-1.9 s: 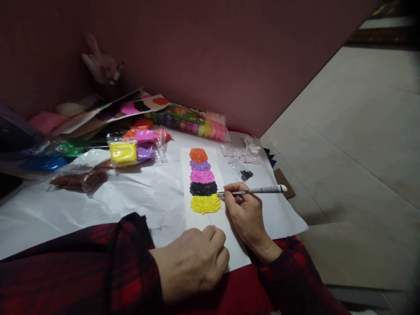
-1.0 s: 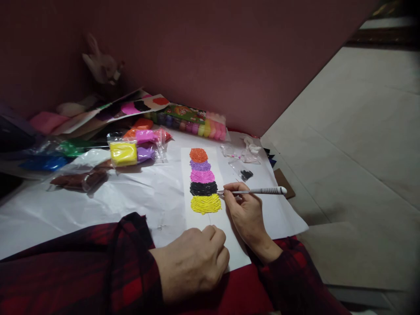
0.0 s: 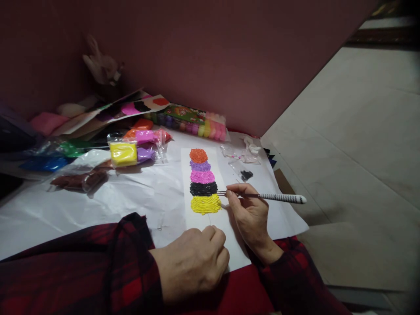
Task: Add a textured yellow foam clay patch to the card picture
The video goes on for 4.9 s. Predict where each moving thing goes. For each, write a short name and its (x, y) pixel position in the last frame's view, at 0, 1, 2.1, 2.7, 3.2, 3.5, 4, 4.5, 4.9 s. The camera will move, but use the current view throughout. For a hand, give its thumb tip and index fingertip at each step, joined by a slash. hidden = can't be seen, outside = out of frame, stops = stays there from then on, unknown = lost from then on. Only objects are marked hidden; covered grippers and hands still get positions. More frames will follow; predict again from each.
metal fork with striped handle: (261, 196) (255, 193) (252, 192) (252, 192) (252, 192) (255, 192) (253, 192) (252, 191) (251, 189)

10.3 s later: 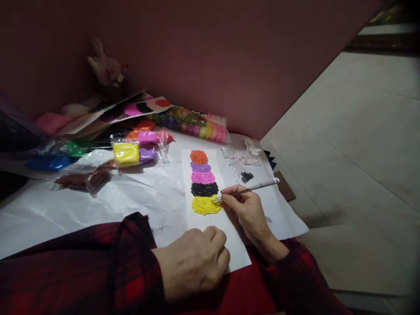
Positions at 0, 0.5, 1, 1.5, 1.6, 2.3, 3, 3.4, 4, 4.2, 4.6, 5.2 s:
metal fork with striped handle: (247, 190) (254, 189) (253, 189) (254, 189) (254, 189) (259, 192) (279, 196) (263, 193) (243, 193) (245, 192) (251, 192) (245, 190)
left hand: (223, 259)/(217, 258) (221, 257)/(218, 257) (210, 197)/(216, 196) (214, 196)/(214, 201) (214, 196)/(214, 201) (219, 186)/(219, 192) (223, 194)/(215, 201) (236, 259)/(236, 268) (218, 262)/(227, 264) stops
right hand: (221, 194)/(223, 194) (226, 191)/(228, 190) (228, 191)/(230, 191) (229, 191)/(231, 190) (229, 191)/(231, 190) (232, 191)/(232, 190) (246, 190)/(247, 189) (233, 193)/(234, 194) (221, 198)/(219, 200) (223, 197)/(222, 199) stops

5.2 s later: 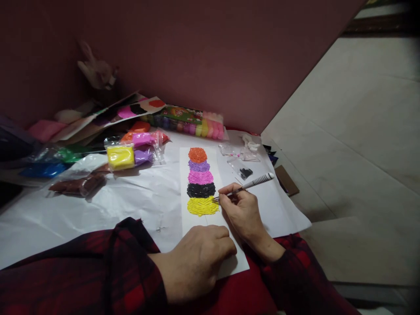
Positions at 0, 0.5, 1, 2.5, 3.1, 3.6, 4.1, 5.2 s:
metal fork with striped handle: (243, 187) (248, 189) (242, 188) (248, 188) (247, 188) (252, 188) (246, 190) (246, 189)
left hand: (217, 260)/(227, 263) (216, 259)/(228, 263) (216, 260)/(227, 263) (217, 259)/(228, 263) (217, 260)/(228, 263) (216, 259)/(227, 263) (220, 257)/(236, 259) (224, 255)/(236, 255)
right hand: (221, 194)/(220, 196) (222, 195)/(222, 195) (221, 194)/(220, 195) (225, 198)/(225, 198) (225, 196)/(225, 197) (228, 195)/(229, 195) (222, 199)/(221, 198) (222, 200)/(222, 199)

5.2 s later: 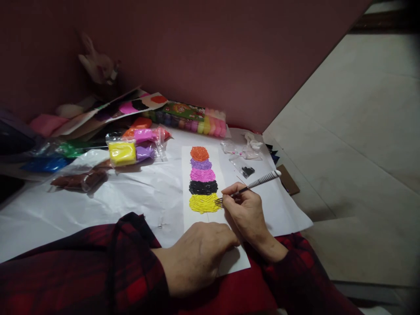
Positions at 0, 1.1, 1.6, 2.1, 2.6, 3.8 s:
left hand: (225, 252)/(237, 252) (226, 251)/(239, 251) (224, 252)/(238, 251) (239, 263)/(232, 262) (232, 259)/(235, 257) (227, 257)/(233, 259)
right hand: (224, 197)/(224, 196) (218, 192)/(218, 194) (222, 189)/(224, 190) (229, 198)/(231, 198) (231, 199)/(231, 199) (228, 203)/(226, 202)

